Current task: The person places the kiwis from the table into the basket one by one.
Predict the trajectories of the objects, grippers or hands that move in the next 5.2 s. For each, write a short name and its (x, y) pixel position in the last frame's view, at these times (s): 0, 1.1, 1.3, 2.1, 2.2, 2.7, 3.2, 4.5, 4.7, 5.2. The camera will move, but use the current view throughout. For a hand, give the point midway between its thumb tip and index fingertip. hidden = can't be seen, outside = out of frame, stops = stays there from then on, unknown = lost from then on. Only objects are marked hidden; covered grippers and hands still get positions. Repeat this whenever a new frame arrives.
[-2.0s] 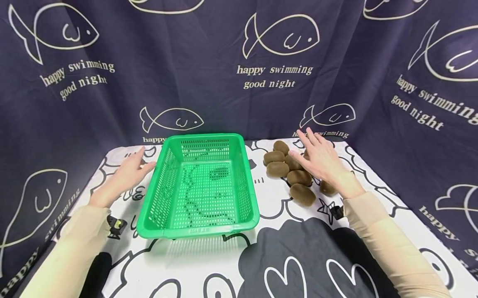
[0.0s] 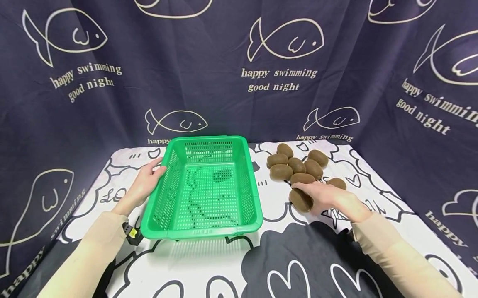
brown kiwi: (301, 199) (292, 198) (288, 193) (277, 166) (276, 165) (263, 160) (243, 164) (227, 188) (227, 189) (233, 192)
right hand: (306, 202) (296, 198) (292, 192) (281, 166) (279, 164) (266, 160) (245, 165) (229, 190) (231, 191) (237, 169)

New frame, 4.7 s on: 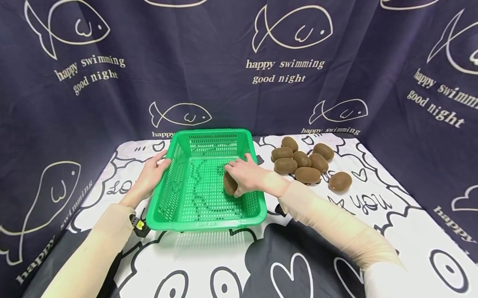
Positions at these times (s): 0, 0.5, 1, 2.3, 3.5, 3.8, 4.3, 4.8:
brown kiwi: (308, 175) (308, 175) hidden (302, 175) (300, 181) (299, 181) (294, 173) (283, 155)
right hand: (235, 186) (240, 163) (284, 161) (310, 175) (307, 182) (304, 181) (299, 173) (286, 155)

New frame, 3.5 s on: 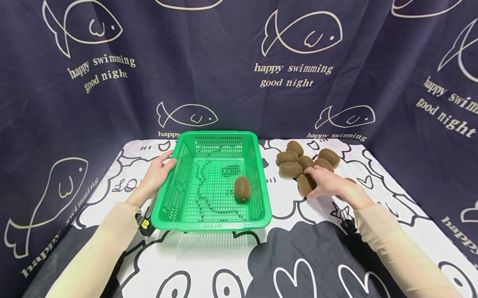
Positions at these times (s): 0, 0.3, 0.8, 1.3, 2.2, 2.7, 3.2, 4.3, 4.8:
brown kiwi: (306, 185) (305, 185) (301, 177) (291, 159) (266, 154) (250, 156) (242, 159) (204, 162) (204, 162)
right hand: (312, 186) (310, 185) (304, 177) (293, 159) (267, 154) (251, 156) (243, 159) (280, 152) (290, 166)

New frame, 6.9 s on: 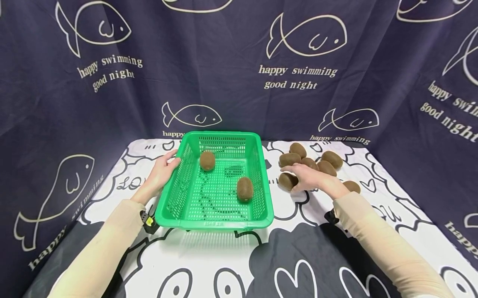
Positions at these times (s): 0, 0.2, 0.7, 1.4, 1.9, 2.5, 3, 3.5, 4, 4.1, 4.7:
brown kiwi: (288, 181) (288, 182) (288, 181) (289, 163) (289, 158) (281, 153) (268, 152) (252, 159) (238, 172) (237, 174) (234, 185)
right hand: (292, 181) (292, 183) (291, 182) (291, 164) (291, 158) (282, 154) (269, 152) (252, 159) (239, 173) (237, 176) (234, 187)

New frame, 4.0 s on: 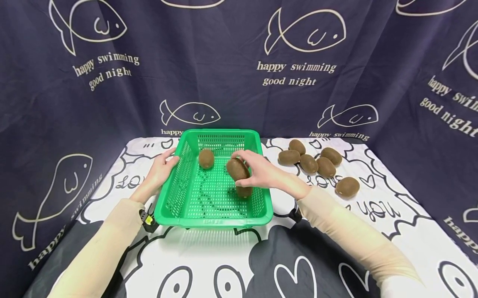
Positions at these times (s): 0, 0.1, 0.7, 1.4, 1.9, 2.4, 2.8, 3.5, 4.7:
brown kiwi: (238, 170) (236, 172) (233, 183) (223, 212) stops
brown kiwi: (308, 164) (308, 164) (308, 164) (308, 164) (308, 164) (305, 163) (305, 164) (304, 166) (295, 151)
right hand: (237, 171) (236, 174) (233, 185) (282, 148) (304, 156) (307, 164) (311, 164) (309, 165) (299, 149)

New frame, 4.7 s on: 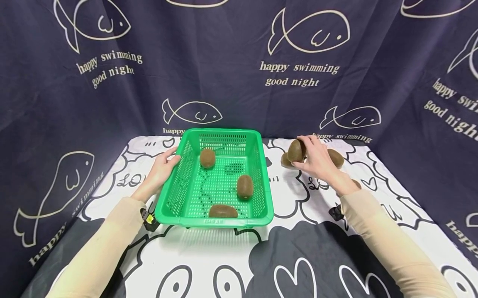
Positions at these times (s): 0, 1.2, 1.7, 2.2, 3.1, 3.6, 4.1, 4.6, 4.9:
brown kiwi: (297, 151) (272, 152) (262, 155) (254, 161) (236, 177) (235, 184) (191, 204) stops
right hand: (301, 150) (275, 152) (265, 155) (257, 162) (238, 177) (236, 186) (253, 161) (290, 157) (294, 158)

